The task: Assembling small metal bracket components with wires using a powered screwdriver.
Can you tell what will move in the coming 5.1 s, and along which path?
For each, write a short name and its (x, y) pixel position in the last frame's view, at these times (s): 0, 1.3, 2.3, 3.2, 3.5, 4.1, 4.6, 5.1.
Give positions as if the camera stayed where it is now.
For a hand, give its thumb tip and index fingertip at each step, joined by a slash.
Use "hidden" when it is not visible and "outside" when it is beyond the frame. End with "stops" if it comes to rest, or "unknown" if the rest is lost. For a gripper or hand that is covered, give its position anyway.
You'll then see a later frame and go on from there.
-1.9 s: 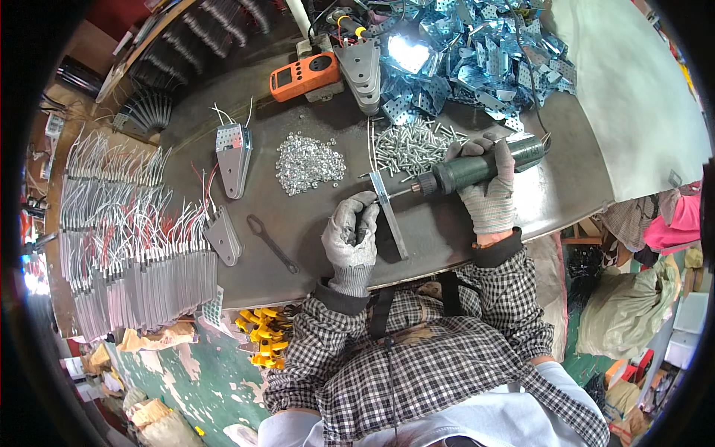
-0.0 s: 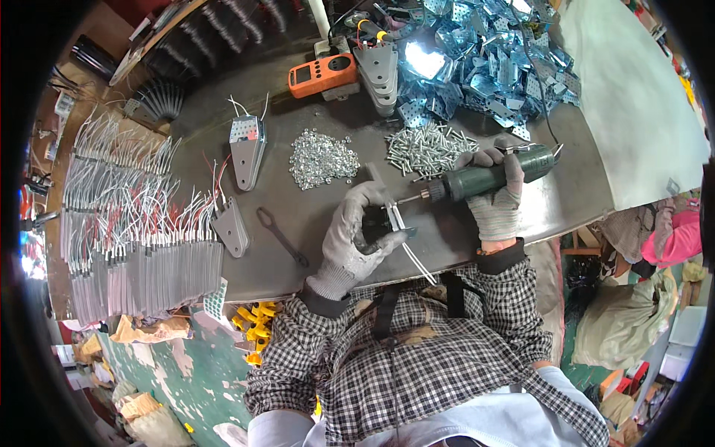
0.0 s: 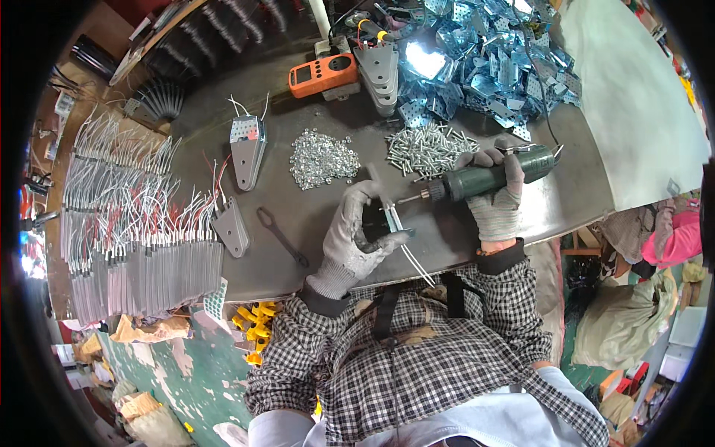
left hand: (403, 236)/(384, 204) (353, 190)/(357, 194) (373, 216)/(368, 205) (371, 215)/(368, 206) (363, 214)/(366, 206) (372, 218)/(368, 202) stops
right hand: (514, 159)/(503, 144) (501, 158)/(490, 145) (500, 159)/(488, 144) (501, 158)/(492, 148) (499, 157)/(489, 145) stops

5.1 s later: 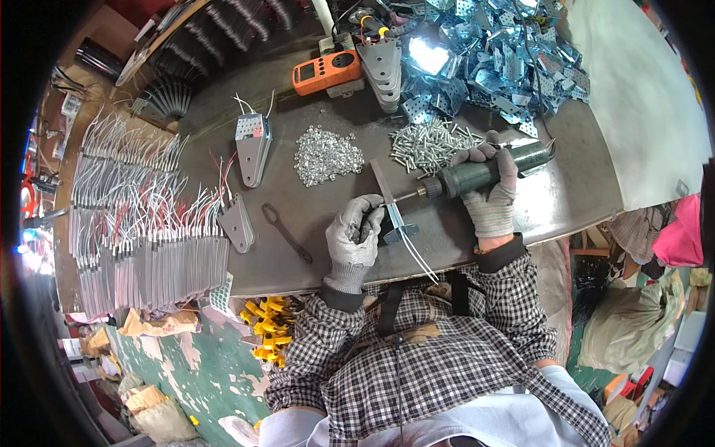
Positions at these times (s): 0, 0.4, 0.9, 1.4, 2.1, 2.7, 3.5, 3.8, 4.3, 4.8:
dark green electric screwdriver: (483, 173) (483, 173) (482, 175) (485, 173) (572, 125) (578, 169) (576, 162) stops
grey wired plate with blue brackets attached: (388, 202) (387, 202) (388, 202) (388, 201) (367, 207) (242, 127) (243, 148) stops
grey triangular plate with white wires: hidden hidden hidden hidden hidden hidden hidden (196, 257) (218, 212) (367, 220)
left hand: (375, 211)/(375, 199) (376, 212)/(378, 203) (375, 206)/(379, 198) (378, 199)/(377, 198) (352, 229)/(374, 207) (260, 135)/(227, 133) (158, 268)/(140, 258) (207, 241)/(186, 228) (232, 218)/(228, 206) (351, 201)/(368, 189)
right hand: (505, 153)/(494, 137) (507, 154)/(495, 136) (504, 154)/(496, 145) (508, 152)/(498, 136) (562, 105)/(552, 103) (543, 138)/(555, 116) (484, 156)/(488, 136) (539, 142)/(544, 124) (541, 141)/(548, 127) (520, 128)/(532, 112)

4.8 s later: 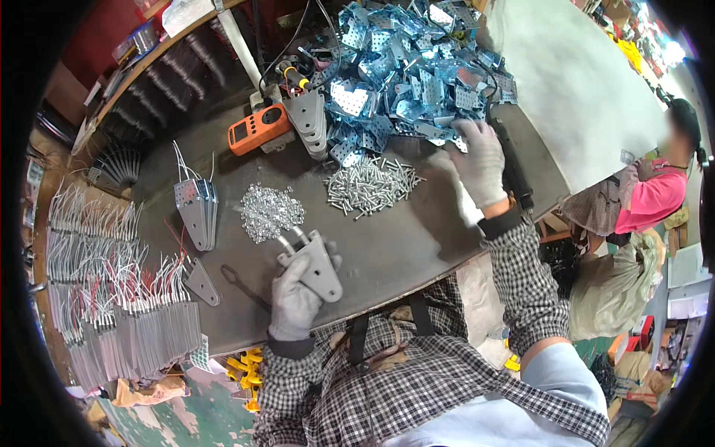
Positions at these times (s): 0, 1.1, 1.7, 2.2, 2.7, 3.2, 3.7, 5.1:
grey triangular plate with white wires: (316, 266) (380, 270) (319, 263) (319, 271) (311, 276) (325, 271) (357, 268) (509, 206)
blue perforated metal bracket: hidden hidden (307, 237) (308, 247) (293, 246) (315, 237) (340, 217) (510, 175)
left hand: (297, 252)/(312, 236) (368, 256)/(376, 246) (302, 248)/(319, 240) (308, 258)/(313, 251) (288, 264)/(308, 253) (309, 255)/(320, 249) (353, 257)/(357, 251) (433, 153)/(426, 142)
right hand: (449, 147)/(459, 129) (381, 216)/(372, 205) (354, 225)/(346, 212) (327, 246)/(333, 237) (336, 208)/(335, 201) (318, 227)/(315, 214) (345, 246)/(336, 232) (510, 206)/(516, 174)

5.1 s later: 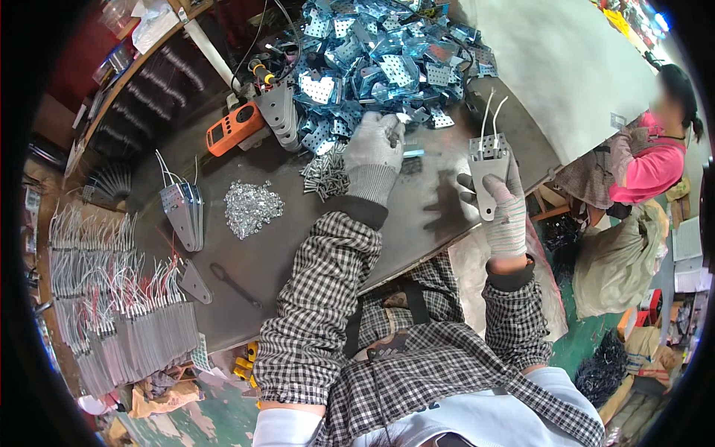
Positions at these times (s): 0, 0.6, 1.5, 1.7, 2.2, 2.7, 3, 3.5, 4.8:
dark green electric screwdriver: (516, 156) (516, 156) (516, 156) (516, 156) (516, 156) (516, 156) (516, 156) (516, 156) (414, 174)
grey triangular plate with white wires: (489, 179) (456, 190) (339, 225) (335, 226) (326, 228) (320, 229) (319, 230) (326, 231) (325, 243)
blue perforated metal bracket: (488, 146) (454, 160) (320, 190) (316, 193) (317, 209) (314, 206) (312, 207) (318, 212) (307, 214)
blue perforated metal bracket: hidden hidden (312, 210) (307, 212) (308, 209) (302, 211) (301, 213) (303, 210) (296, 214)
left hand: (405, 131)/(397, 122) (395, 150)/(381, 139) (297, 204)/(295, 197) (293, 205)/(289, 198) (305, 206)/(302, 201) (270, 228)/(267, 229) (255, 233)/(258, 238) (306, 232)/(302, 226) (311, 237)/(308, 222)
right hand: (490, 179)/(496, 145) (457, 189)/(462, 156) (340, 232)/(335, 180) (337, 232)/(331, 182) (335, 250)/(324, 201) (339, 258)/(311, 215) (339, 257)/(311, 215) (338, 254)/(327, 206) (427, 149)/(416, 136)

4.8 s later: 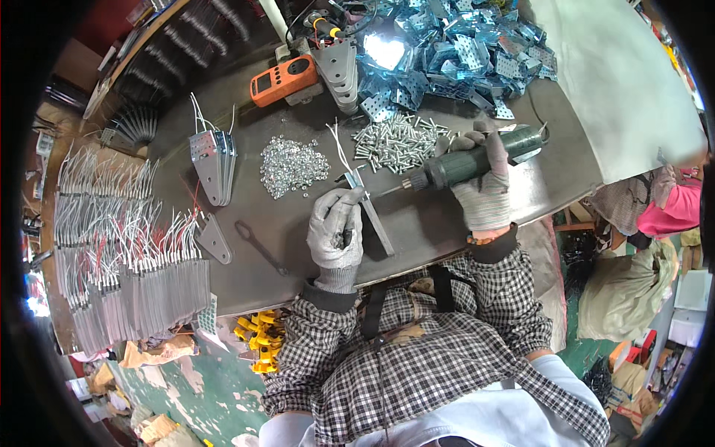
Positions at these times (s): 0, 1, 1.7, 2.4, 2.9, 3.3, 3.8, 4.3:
dark green electric screwdriver: (475, 161) (456, 161) (456, 163) (450, 160) (468, 166) (454, 168) (448, 171) (446, 172)
grey triangular plate with white wires: (372, 216) (373, 214) (371, 213) (355, 224) (370, 204) (363, 207) stops
blue perforated metal bracket: (357, 182) (361, 183) (361, 186) (342, 197) (386, 226) (383, 228) stops
blue perforated metal bracket: (345, 180) (348, 179) (349, 181) (330, 201) (374, 232) (369, 235) (364, 238) (363, 239)
left hand: (356, 207)/(357, 191) (349, 210)/(341, 189) (376, 212)/(356, 194) (324, 195)/(345, 188) (373, 237)/(361, 232) (385, 226)/(358, 187) (332, 209)/(333, 203) (336, 200)/(338, 202)
right hand: (497, 139)/(484, 123) (478, 135)/(471, 128) (478, 139)/(465, 128) (483, 140)/(457, 116) (495, 144)/(480, 126) (482, 146)/(467, 128) stops

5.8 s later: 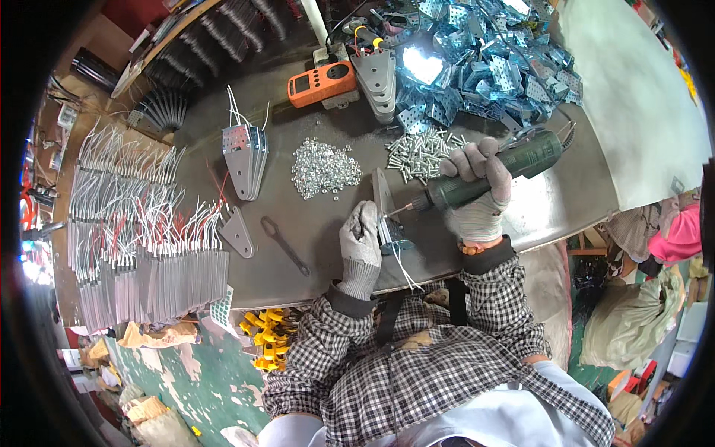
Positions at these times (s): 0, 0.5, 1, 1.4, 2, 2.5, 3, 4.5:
dark green electric screwdriver: (492, 174) (571, 118) (574, 154) (571, 163) stops
grey triangular plate with white wires: (383, 210) (370, 217) (278, 126) (235, 160) stops
grey triangular plate with red wires: (237, 232) (237, 232) (237, 232) (234, 234) (230, 235) (271, 248) (394, 236) (406, 226)
blue perforated metal bracket: (401, 245) (374, 245) (281, 108) (232, 142) stops
blue perforated metal bracket: hidden hidden (500, 174) (500, 174) (489, 172) (491, 173) (394, 206) (404, 186)
left hand: (368, 206)/(374, 200) (350, 238)/(375, 215) (304, 149)/(274, 116) (256, 182)/(213, 166) (252, 224)/(228, 220) (247, 243)/(275, 215) (387, 213)/(407, 213) (392, 205)/(411, 202)
right hand: (496, 160)/(491, 148) (516, 124)/(499, 107) (578, 157)/(592, 143) (531, 151)/(541, 130) (476, 165)/(475, 145) (508, 167)/(507, 151) (491, 151)/(493, 142) (469, 165)/(469, 154)

